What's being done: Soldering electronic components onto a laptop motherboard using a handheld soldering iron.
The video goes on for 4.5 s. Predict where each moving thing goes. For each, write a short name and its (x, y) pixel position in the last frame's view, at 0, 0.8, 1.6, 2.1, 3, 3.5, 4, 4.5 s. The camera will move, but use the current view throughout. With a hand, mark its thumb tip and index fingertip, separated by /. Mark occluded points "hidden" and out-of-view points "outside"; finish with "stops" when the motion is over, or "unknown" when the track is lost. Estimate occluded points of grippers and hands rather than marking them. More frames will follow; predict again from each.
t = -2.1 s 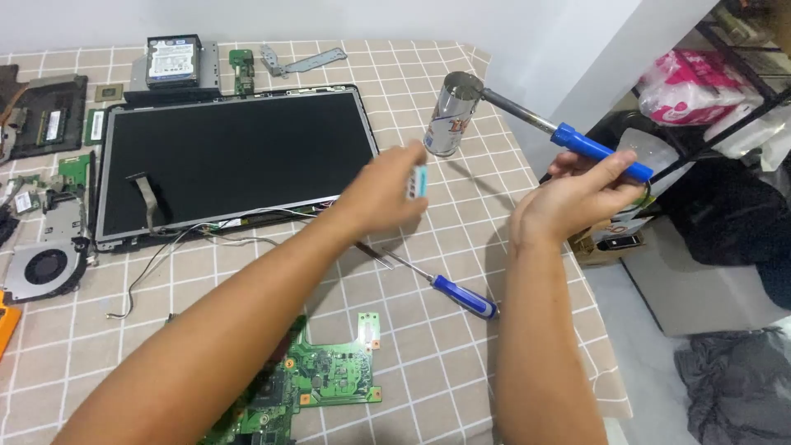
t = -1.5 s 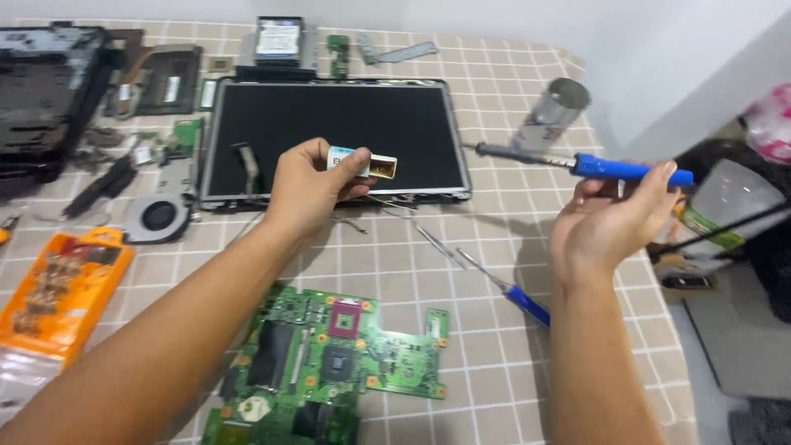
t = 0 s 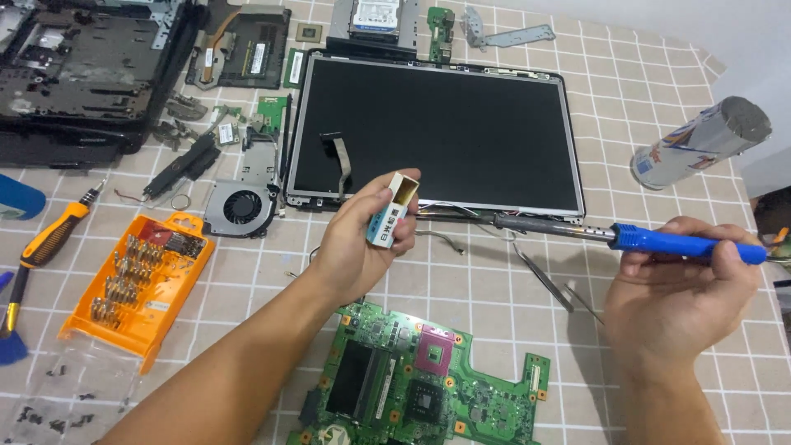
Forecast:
blue-handled soldering iron: (617, 236) (572, 226) (567, 229) (583, 230) (572, 237) (570, 242) (568, 245) (566, 248)
small white and blue rosin flux box: (392, 210) (403, 209) (424, 226) (420, 224) (423, 226) stops
left hand: (391, 193)/(417, 176) (402, 193)/(415, 161) (424, 213)/(423, 186) (418, 205)/(428, 194) (422, 211)/(425, 198) (426, 214)/(429, 198) stops
right hand: (725, 249)/(704, 234) (669, 250)/(673, 236) (663, 254)/(672, 237) (688, 259)/(694, 243) (678, 265)/(697, 254) (683, 263)/(693, 256) (664, 261)/(680, 256) (664, 263)/(677, 259)

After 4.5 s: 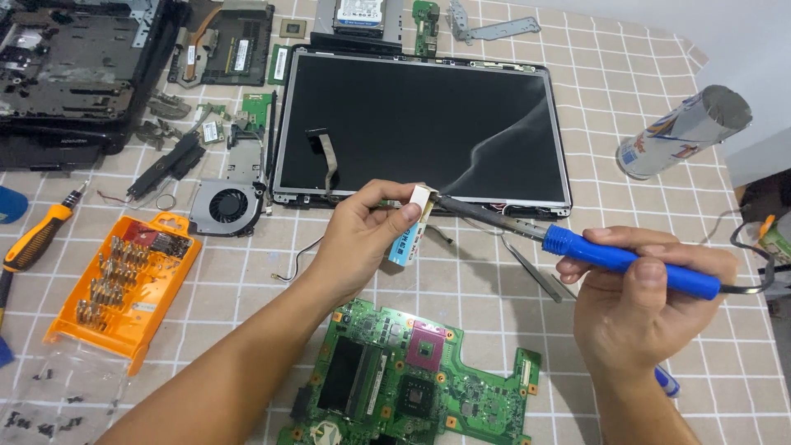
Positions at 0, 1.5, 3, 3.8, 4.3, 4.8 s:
blue-handled soldering iron: (550, 239) (594, 231) (567, 232) (555, 236) (549, 237) (546, 238)
left hand: (415, 209)/(420, 197) (404, 199)/(413, 175) (417, 216)/(425, 195) (421, 219)/(420, 202) stops
right hand: (644, 251)/(657, 246) (710, 248)/(710, 248) (668, 233)/(665, 235) (654, 239)/(659, 238) (641, 242)/(654, 239) (635, 244)/(649, 240)

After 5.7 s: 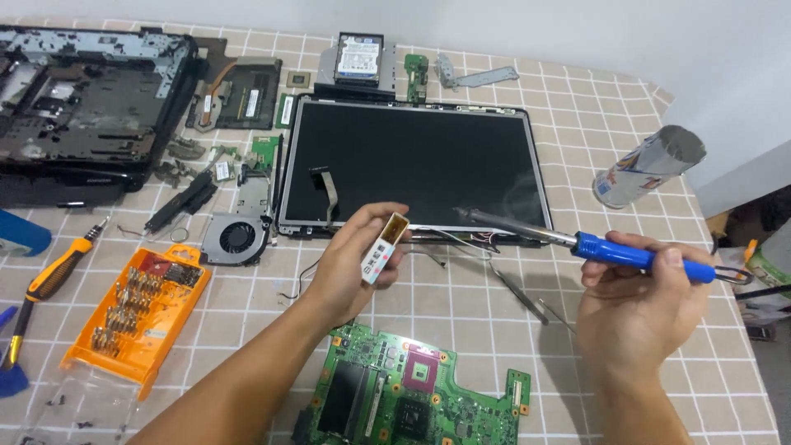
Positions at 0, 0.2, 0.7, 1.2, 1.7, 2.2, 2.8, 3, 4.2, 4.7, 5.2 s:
blue-handled soldering iron: (578, 245) (582, 243) (588, 239) (601, 239) (653, 246) (706, 241) (749, 256) (760, 262) stops
small white and blue rosin flux box: (384, 247) (378, 256) (367, 267) (370, 269) (380, 255) (463, 214) (619, 118) (676, 115) (586, 243) stops
left hand: (380, 223)/(404, 211) (354, 203)/(404, 225) (345, 205)/(387, 248) (334, 204)/(392, 246) (406, 275)/(396, 243) (485, 242)/(477, 214) (648, 145)/(651, 104) (696, 129)/(716, 102) (690, 138)/(673, 148) (686, 156)/(668, 140) (712, 112)/(694, 110)
right hand: (667, 249)/(662, 258) (668, 244)/(662, 246) (665, 241)/(650, 246) (687, 238)/(660, 248) (751, 243)/(719, 254) outside/(766, 257) outside outside outside stops

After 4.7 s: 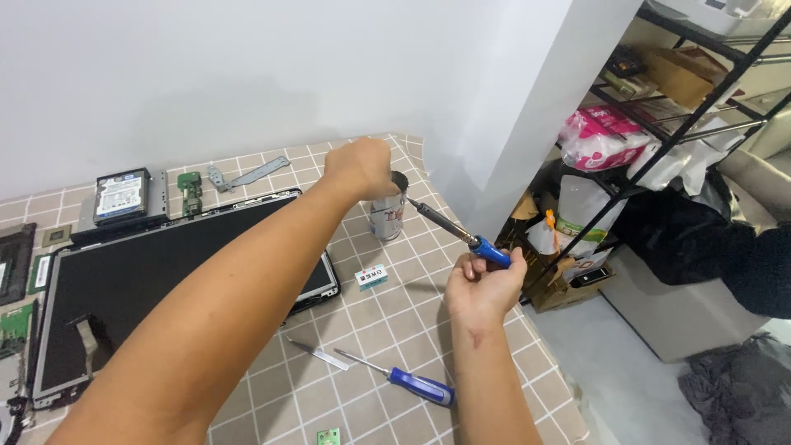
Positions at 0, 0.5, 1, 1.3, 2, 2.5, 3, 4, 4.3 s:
blue-handled soldering iron: (476, 245) (479, 245) (481, 247) (480, 246) (477, 245) (413, 266) (348, 320) (336, 328) (338, 327)
green laptop motherboard: (328, 438) (328, 438) (328, 438) (328, 438) (328, 438) (328, 438) outside outside outside
coil of solder wire: hidden (394, 162) (388, 166) (382, 176) (384, 189) stops
left hand: (395, 189)/(381, 181) (382, 158)/(378, 158) (383, 172)/(384, 164) (369, 175)/(376, 163) (370, 196)/(377, 170) (148, 366)/(151, 367) outside outside/(156, 437) outside
right hand: (516, 250)/(502, 257) (518, 251)/(503, 257) (520, 253)/(504, 258) (520, 253)/(505, 257) (520, 249)/(504, 254) (457, 241)/(441, 263) (355, 268)/(358, 286) (334, 279)/(345, 296) (337, 278)/(347, 297)

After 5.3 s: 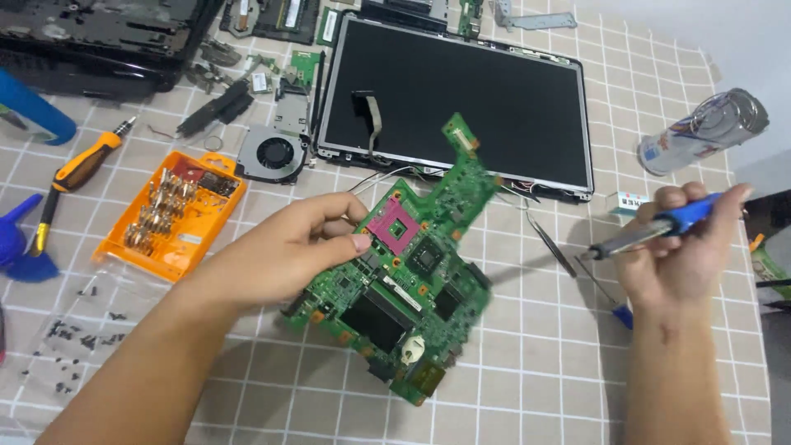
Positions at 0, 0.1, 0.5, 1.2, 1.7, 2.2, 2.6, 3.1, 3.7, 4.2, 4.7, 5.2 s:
blue-handled soldering iron: (667, 222) (642, 220) (606, 225) (580, 236) (580, 232) (584, 230) (581, 227) (577, 223) (577, 223) (578, 227) (569, 223) (564, 222)
green laptop motherboard: (405, 274) (400, 273) (423, 293) (469, 316) (473, 316) (483, 321) (501, 330) (509, 335) (509, 335) (505, 339) (494, 329) (494, 331)
left hand: (367, 242)/(366, 243) (368, 241)/(359, 240) (398, 248)/(386, 259) (435, 264)/(429, 273) (436, 268)/(429, 272) (446, 272)/(438, 277) (466, 286)/(457, 292) (488, 296)/(471, 300) (491, 301)/(475, 303) (501, 299)/(475, 294) (498, 301)/(483, 286) (494, 302)/(483, 289)
right hand: (740, 189)/(694, 194) (710, 185)/(667, 194) (686, 186)/(654, 197) (662, 191)/(638, 206) (657, 186)/(628, 206) (661, 185)/(623, 205) (658, 184)/(603, 212) (651, 181)/(605, 209) (655, 182)/(620, 204) (659, 185)/(622, 207) (644, 178)/(617, 201) (630, 178)/(605, 198)

